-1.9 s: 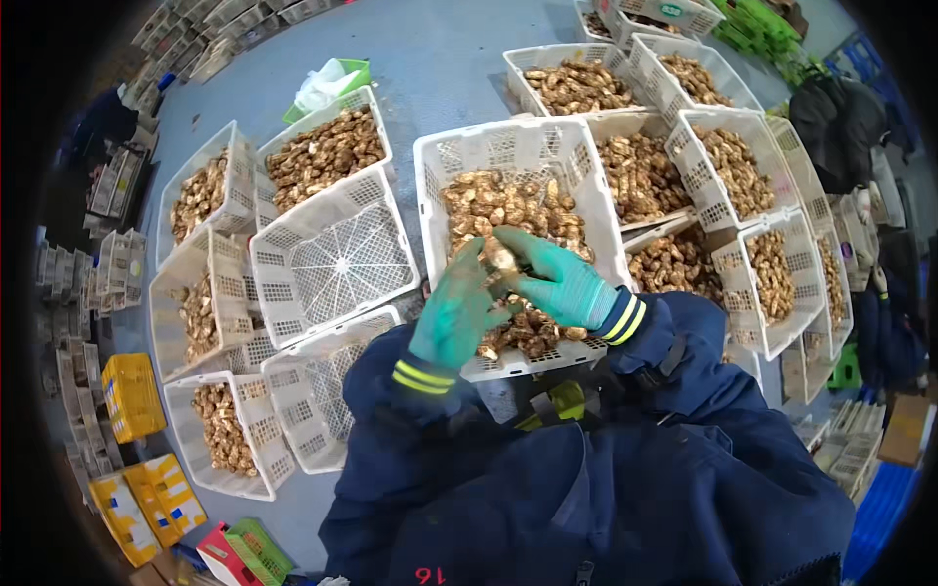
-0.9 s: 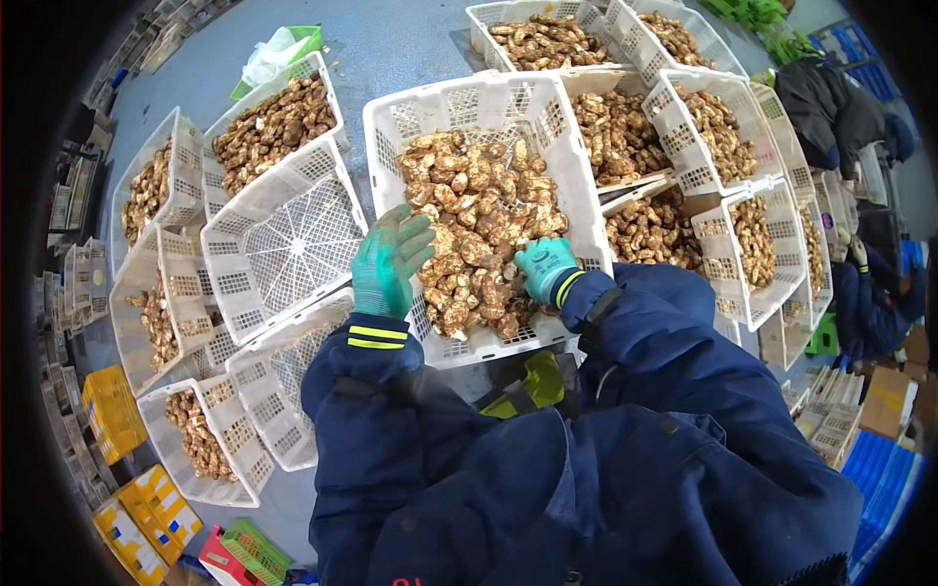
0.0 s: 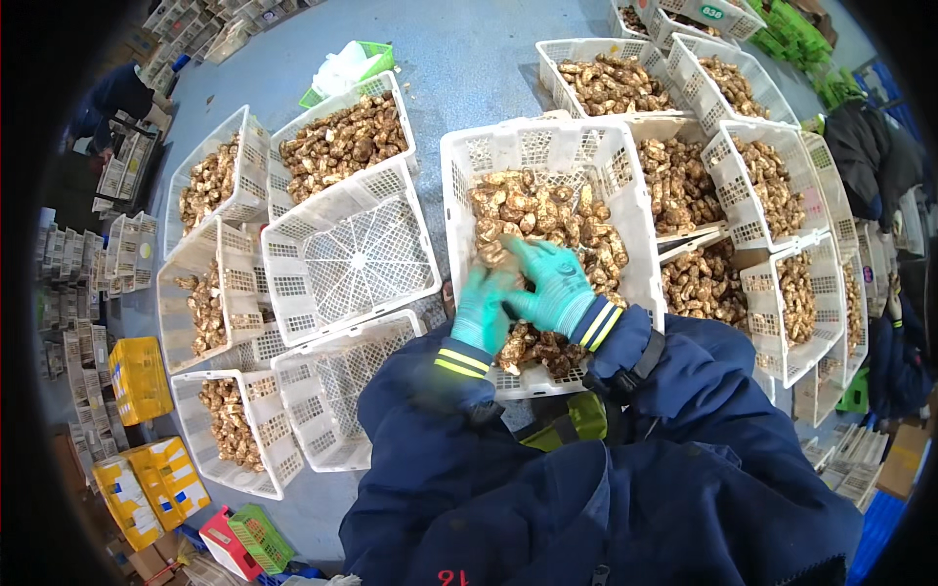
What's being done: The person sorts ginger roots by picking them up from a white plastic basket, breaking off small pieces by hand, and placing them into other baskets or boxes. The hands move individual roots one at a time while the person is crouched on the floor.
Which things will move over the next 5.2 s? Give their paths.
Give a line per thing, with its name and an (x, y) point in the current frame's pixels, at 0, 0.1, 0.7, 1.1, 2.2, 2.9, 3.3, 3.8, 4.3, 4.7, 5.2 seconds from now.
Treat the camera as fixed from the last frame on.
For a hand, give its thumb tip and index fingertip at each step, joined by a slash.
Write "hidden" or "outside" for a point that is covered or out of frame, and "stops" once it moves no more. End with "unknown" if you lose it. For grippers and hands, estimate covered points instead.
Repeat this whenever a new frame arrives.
large thick pale ginger root: hidden hidden hidden hidden (581, 249) (567, 245) (569, 246) (571, 248) (580, 247) (508, 254) (509, 251)
left hand: (511, 264)/(507, 247) (491, 257)/(493, 244) (411, 229)/(431, 217) (409, 230)/(429, 213) (552, 259)/(591, 279) (573, 287)/(548, 253) (552, 272)/(573, 275) (569, 300)/(552, 256) (501, 241)/(526, 238) (458, 235)/(507, 218) (464, 232)/(504, 220)
right hand: (505, 291)/(509, 235) (515, 287)/(524, 228) (592, 278)/(594, 264) (491, 269)/(507, 252) (629, 204)/(601, 189) (584, 246)/(565, 246) (583, 246)/(563, 240) (575, 246)/(559, 246) (589, 249)/(569, 241) (567, 259)/(554, 238) (544, 292)/(527, 290)

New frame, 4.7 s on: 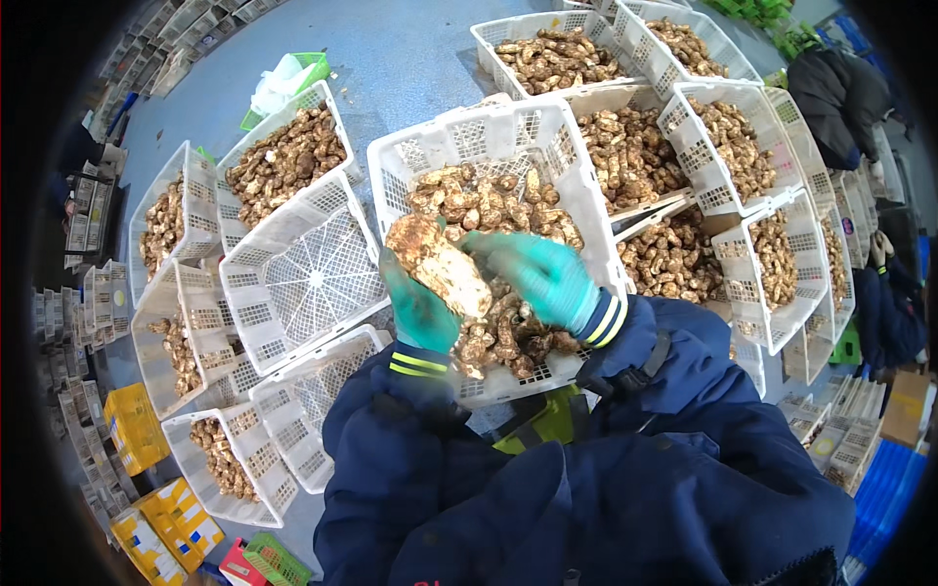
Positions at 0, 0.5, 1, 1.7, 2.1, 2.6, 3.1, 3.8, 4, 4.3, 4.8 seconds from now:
large thick pale ginger root: (438, 265) (438, 263) (426, 244) (506, 279) (513, 260) (505, 240) (500, 233) (194, 284) (188, 347) (216, 359) hidden
left hand: (382, 256)/(432, 227) (386, 252)/(430, 229) (396, 248)/(429, 222) (461, 250)/(494, 241) (500, 294)/(524, 284) (502, 286)/(484, 262) (502, 289)/(505, 277) (219, 313)/(229, 288) (212, 373)/(215, 352) (228, 378)/(234, 357) (196, 310)/(219, 285)
right hand: (497, 263)/(482, 241) (479, 303)/(464, 300) (499, 266)/(491, 245) (518, 240)/(506, 209) (541, 228)/(512, 195) (527, 256)/(519, 243) (526, 248)/(521, 239) (526, 246)/(512, 240) (528, 256)/(516, 246) (542, 265)/(533, 257) (550, 259)/(542, 250)

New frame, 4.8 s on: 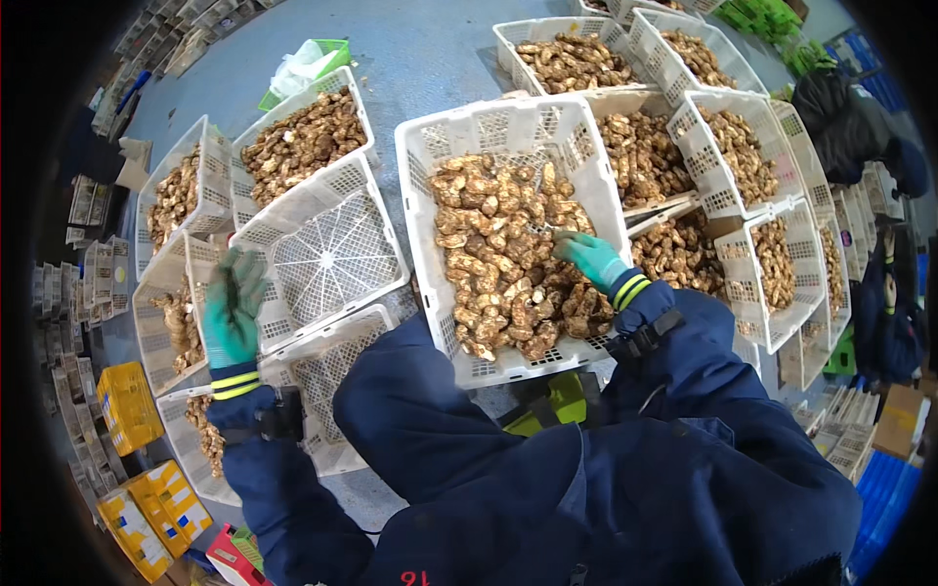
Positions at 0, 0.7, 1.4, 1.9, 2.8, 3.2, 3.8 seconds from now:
long ginger root with dark round head: hidden hidden hidden hidden (507, 235) (312, 210) hidden
left hand: (210, 276)/(235, 254) (360, 220)/(373, 206) (350, 219)/(372, 196) (387, 216)/(409, 199) (499, 245)/(512, 242) (303, 233)/(332, 211) (200, 264)/(225, 230)
right hand: (562, 248)/(553, 240) (513, 275)/(500, 258) (539, 230)/(539, 218) (523, 274)/(529, 245) (559, 181)/(542, 186) (558, 209)/(546, 209) (552, 232)/(549, 226)

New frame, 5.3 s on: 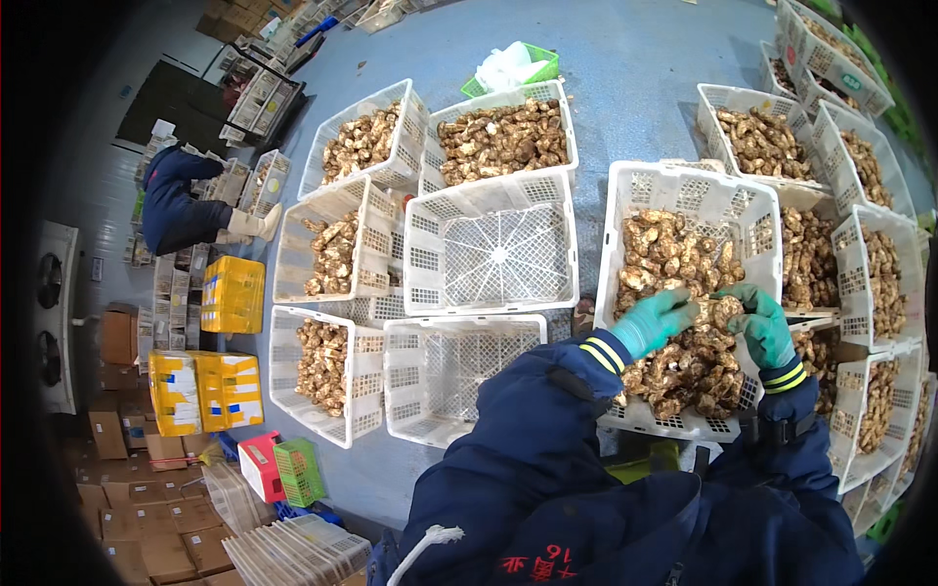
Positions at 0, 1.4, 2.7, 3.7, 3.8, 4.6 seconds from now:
round-headed ginger root: (718, 312) (695, 315) (695, 299) (696, 301) (694, 301) (703, 306)
left hand: (687, 315)/(692, 296) (687, 306)/(688, 304) (683, 314)/(682, 313) (682, 316)/(680, 301) (684, 320)/(680, 297) (683, 325)/(686, 315)
right hand: (746, 320)/(730, 293) (707, 326)/(702, 303) (712, 317)/(712, 269) (719, 308)/(707, 272) (714, 307)/(703, 274) (722, 334)/(711, 264)

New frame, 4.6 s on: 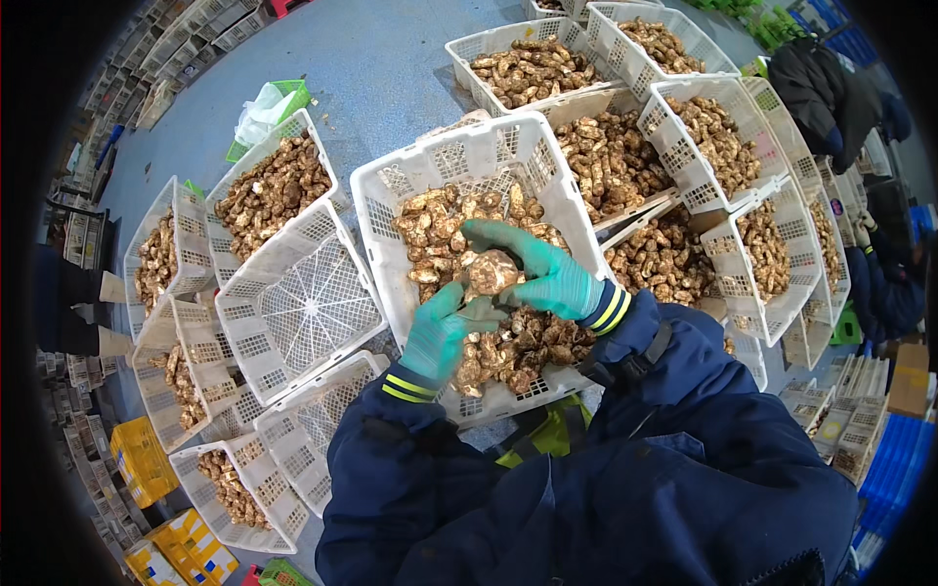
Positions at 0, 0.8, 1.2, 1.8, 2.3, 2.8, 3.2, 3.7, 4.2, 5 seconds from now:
round-headed ginger root: (488, 275) (477, 288) (473, 291) (240, 322) (255, 382) hidden hidden hidden hidden hidden
left hand: (481, 301)/(485, 287) (464, 306)/(493, 287) (496, 308)/(495, 284) (254, 337)/(259, 300) (253, 400)/(258, 372) (215, 329)/(236, 294) (314, 275)/(329, 252) (300, 274)/(327, 244) (319, 270)/(344, 247) (382, 273)/(390, 243)
right hand: (509, 303)/(474, 230) (509, 268)/(475, 237) (503, 276)/(474, 250) (522, 250)/(505, 243) (528, 255)/(513, 250) (519, 255)/(508, 250) (468, 226)/(465, 192) (492, 285)/(508, 285) (439, 220)/(420, 199) (456, 249)/(440, 227)

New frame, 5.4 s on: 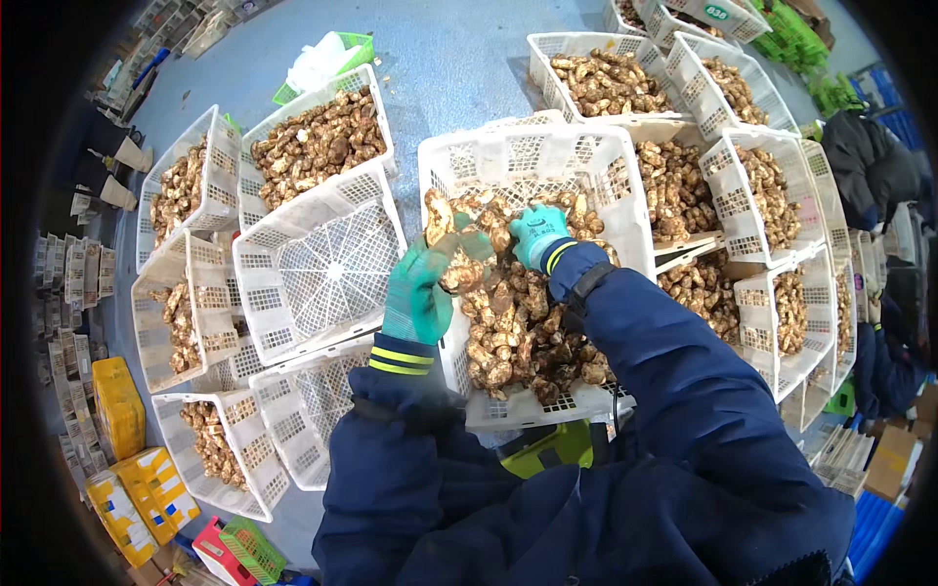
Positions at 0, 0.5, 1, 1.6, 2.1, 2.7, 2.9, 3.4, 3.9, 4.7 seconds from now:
tan knobbed ginger root: (447, 242) (546, 271) (517, 270) (482, 269) (435, 257) (426, 253) (470, 256) (446, 248) (184, 434) hidden
brown knobbed ginger root: hidden (597, 241) (542, 275) (553, 265) (476, 233) (468, 253) (509, 269) (478, 260) (212, 424) hidden
short tan ginger root: hidden hidden hidden hidden hidden (541, 271) (570, 237) (499, 256) (195, 404) (319, 417)
left hand: (444, 266)/(455, 244) (532, 297)/(533, 241) (527, 302)/(533, 265) (498, 273)/(510, 243) (468, 273)/(479, 239) (458, 244)/(483, 228) (487, 271)/(495, 244) (477, 268)/(485, 241) (183, 409)/(189, 397) (312, 407)/(313, 402)
right hand: (524, 248)/(522, 232) (597, 270)/(588, 262) (564, 298)/(556, 279) (574, 283)/(566, 281) (526, 253)/(523, 230) (553, 290)/(547, 259) (566, 268)/(565, 220) (523, 284)/(522, 232) (605, 287)/(600, 261) (604, 306)/(601, 286)

